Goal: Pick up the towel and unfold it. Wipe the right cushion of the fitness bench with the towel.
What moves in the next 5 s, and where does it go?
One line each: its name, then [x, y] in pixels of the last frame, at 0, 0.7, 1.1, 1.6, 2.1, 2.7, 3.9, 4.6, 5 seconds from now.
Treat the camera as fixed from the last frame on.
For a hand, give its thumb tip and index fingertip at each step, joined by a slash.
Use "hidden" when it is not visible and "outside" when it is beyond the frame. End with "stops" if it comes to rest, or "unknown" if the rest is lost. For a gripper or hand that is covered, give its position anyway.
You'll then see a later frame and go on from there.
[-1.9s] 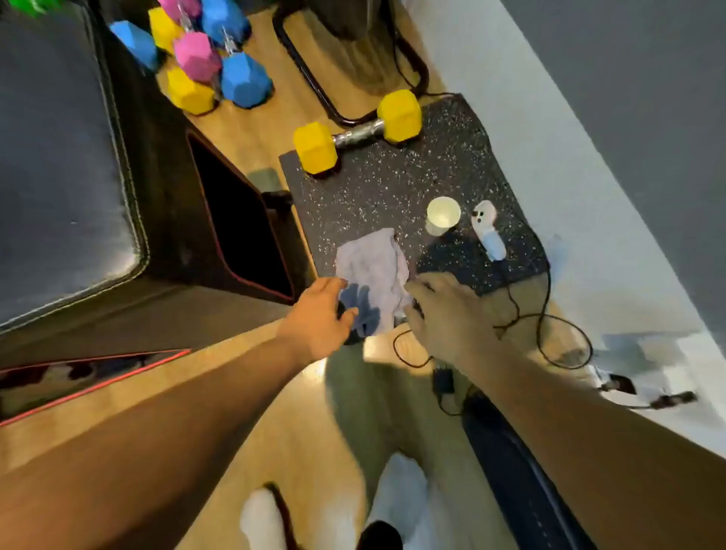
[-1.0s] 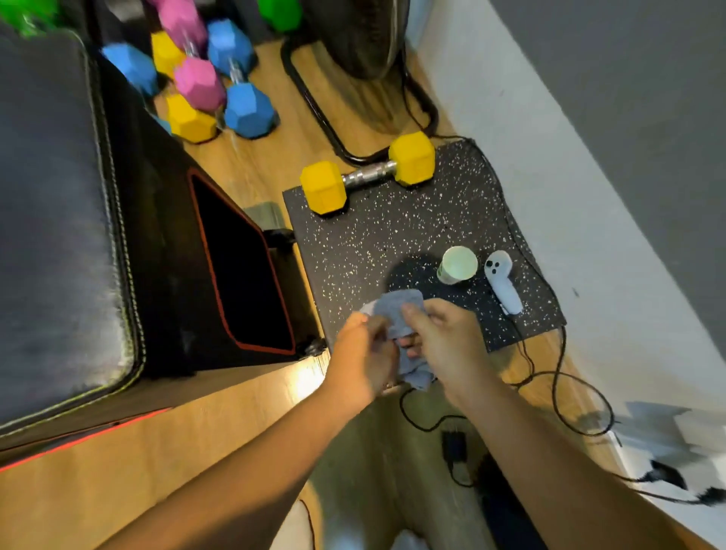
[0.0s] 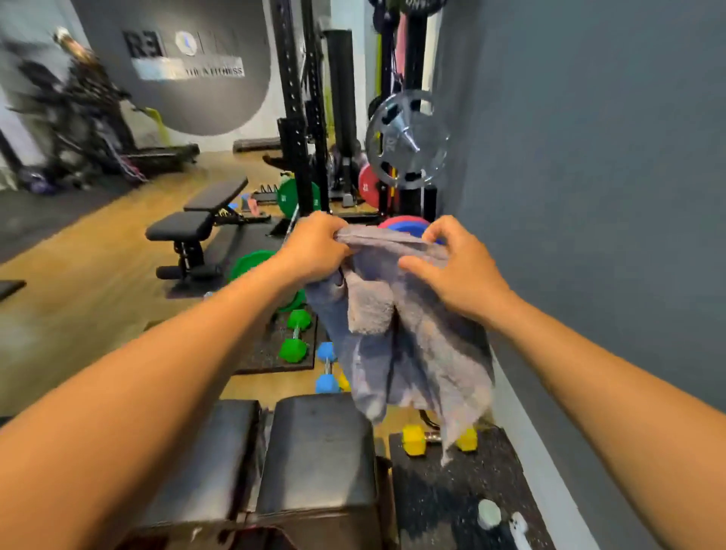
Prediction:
gray towel: [397, 318] [279, 256] [244, 250] [249, 320] [290, 368] [306, 400] [284, 458] [295, 417] [285, 460]
left hand: [351, 251]/[348, 260] [181, 224]/[187, 225] [214, 171]/[243, 188] [201, 234]/[215, 244] [235, 349]/[253, 344] [250, 389]/[266, 392] [259, 444]/[257, 428] [284, 416]/[290, 407] [276, 464]/[278, 448]
right hand: [403, 257]/[423, 249] [343, 155]/[345, 167] [261, 234]/[276, 235] [304, 316]/[312, 312] [351, 350]/[347, 345] [349, 389]/[349, 383] [277, 468]/[284, 447] [290, 418]/[296, 403] [280, 464]/[286, 447]

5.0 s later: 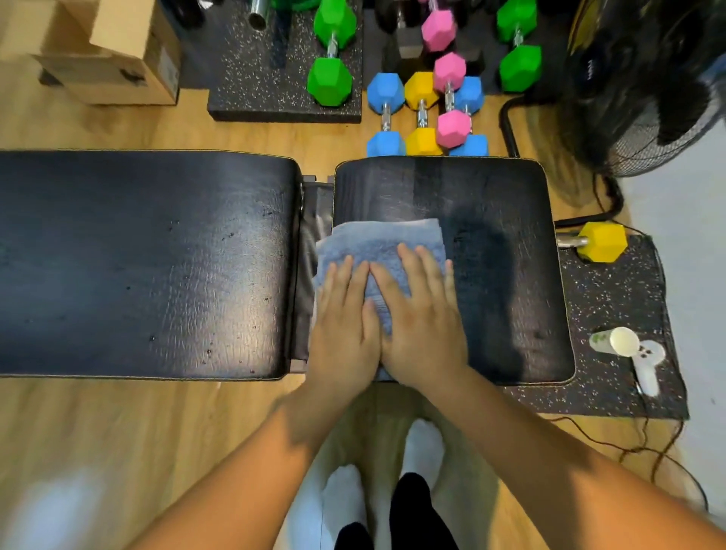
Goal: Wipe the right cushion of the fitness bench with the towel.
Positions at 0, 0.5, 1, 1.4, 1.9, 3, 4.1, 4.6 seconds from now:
gray towel: [378, 289] [413, 306] [440, 184] [447, 168] [439, 173] [470, 177] [539, 264] [540, 358]
left hand: [366, 301]/[360, 265] [410, 310]/[407, 269] [437, 161]/[431, 145] [439, 123]/[430, 138] [429, 125]/[423, 140] [470, 128]/[461, 143] [555, 257]/[552, 215] [548, 392]/[532, 335]
right hand: [375, 300]/[379, 265] [417, 316]/[420, 279] [444, 172]/[449, 148] [444, 143]/[442, 125] [434, 136]/[433, 137] [473, 147]/[472, 139] [552, 267]/[575, 229] [542, 385]/[561, 327]

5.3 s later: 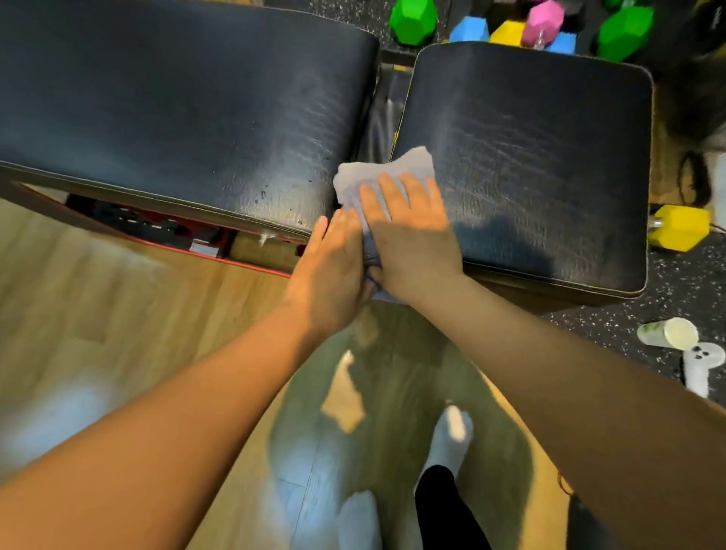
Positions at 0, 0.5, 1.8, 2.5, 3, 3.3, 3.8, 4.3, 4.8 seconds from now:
gray towel: [380, 221] [463, 143] [478, 91] [573, 155] [594, 170] [599, 156] [625, 176] [632, 113] [628, 268]
left hand: [374, 277]/[362, 214] [473, 144]/[443, 106] [484, 82]/[456, 53] [587, 159]/[568, 121] [602, 188]/[585, 144] [618, 153]/[603, 115] [649, 174]/[641, 132] [658, 81]/[622, 75] [642, 300]/[652, 230]
right hand: [382, 267]/[376, 195] [470, 146]/[472, 102] [489, 102]/[492, 52] [585, 163]/[593, 131] [602, 184]/[618, 150] [604, 164]/[631, 129] [639, 173]/[665, 152] [652, 96]/[645, 116] [613, 303]/[667, 253]

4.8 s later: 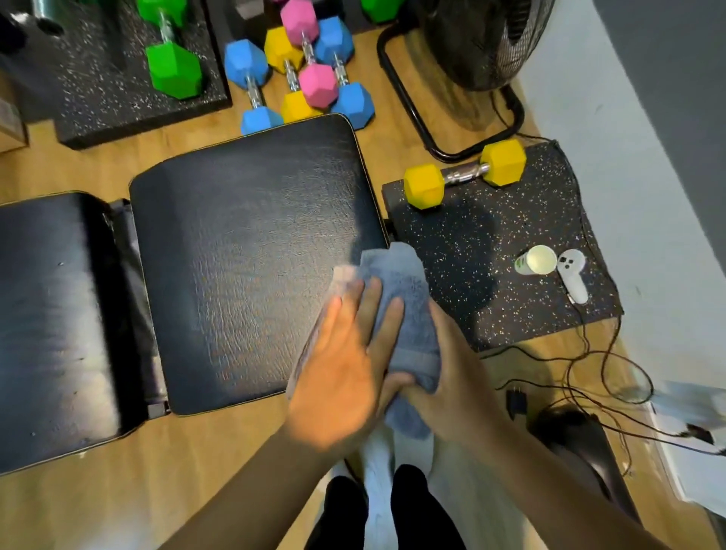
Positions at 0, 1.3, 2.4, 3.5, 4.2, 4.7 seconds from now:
gray towel: [391, 335] [161, 257] [281, 166] [279, 342] [159, 268] [169, 194]
left hand: [411, 362]/[393, 293] [143, 276]/[121, 233] [258, 147]/[258, 115] [283, 405]/[265, 347] [171, 289]/[122, 245] [161, 194]/[134, 150]
right hand: [393, 375]/[424, 295] [137, 249]/[105, 195] [262, 123]/[285, 109] [293, 385]/[301, 313] [146, 267]/[150, 218] [149, 166]/[160, 144]

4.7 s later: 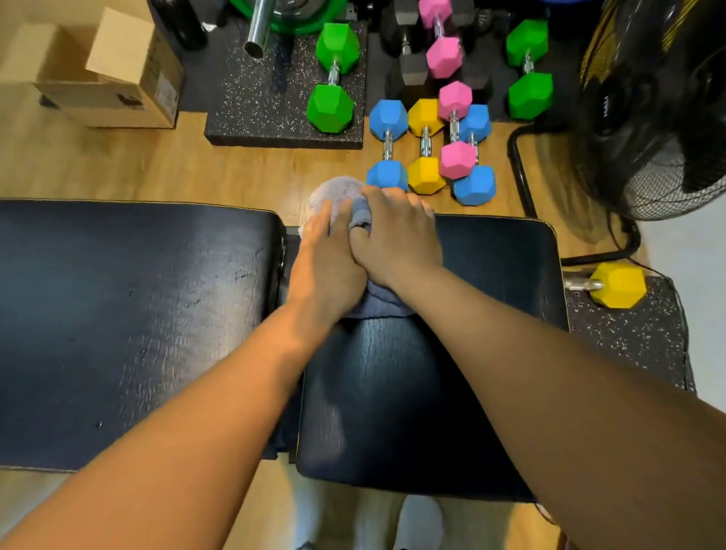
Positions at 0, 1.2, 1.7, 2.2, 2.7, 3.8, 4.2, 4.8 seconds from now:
gray towel: [361, 244] [530, 308] [484, 438] [303, 346] [313, 274] [301, 487] [333, 264] [308, 500]
left hand: [359, 244]/[345, 196] [556, 323]/[535, 261] [496, 500]/[472, 423] [300, 375]/[273, 317] [316, 293]/[273, 242] [297, 474]/[271, 484] [308, 262]/[280, 228] [302, 490]/[280, 482]
right hand: [362, 218]/[368, 197] [549, 299]/[567, 250] [500, 462]/[510, 403] [306, 344]/[304, 304] [279, 239]/[282, 233] [255, 440]/[264, 424] [292, 217]/[294, 204] [262, 458]/[280, 445]

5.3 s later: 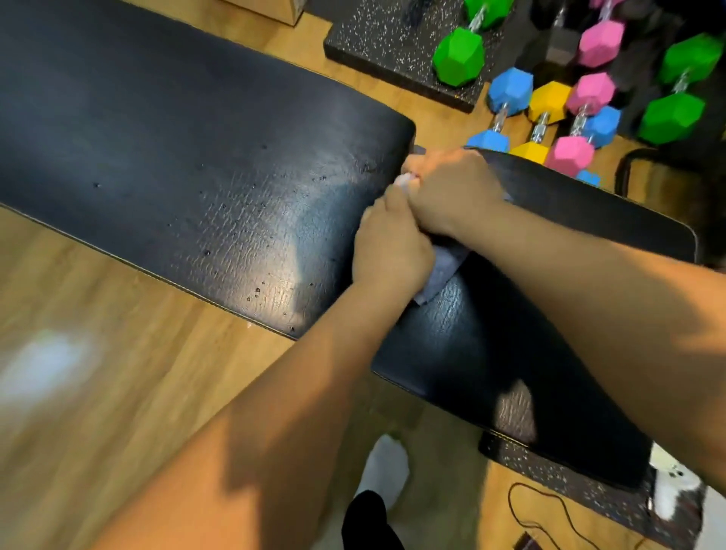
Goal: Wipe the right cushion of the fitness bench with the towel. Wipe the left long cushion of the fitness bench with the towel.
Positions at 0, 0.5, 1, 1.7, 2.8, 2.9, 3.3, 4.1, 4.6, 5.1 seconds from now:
gray towel: [434, 244] [396, 284] [387, 315] [425, 266] [540, 333] [557, 308] [580, 219] [507, 261] [439, 254] [411, 240]
left hand: [408, 226]/[401, 180] [377, 265]/[370, 237] [373, 313]/[369, 278] [450, 287]/[428, 238] [537, 450]/[591, 368] [553, 409]/[608, 330] [591, 267]/[633, 200] [482, 298]/[438, 223] [423, 317]/[407, 219] [377, 314]/[410, 225]
right hand: [410, 175]/[420, 178] [379, 220]/[381, 216] [384, 257]/[384, 254] [467, 255]/[454, 225] [565, 377]/[573, 343] [574, 344]/[587, 310] [601, 234]/[624, 191] [553, 218]/[549, 200] [500, 171]/[539, 151] [437, 179]/[427, 167]

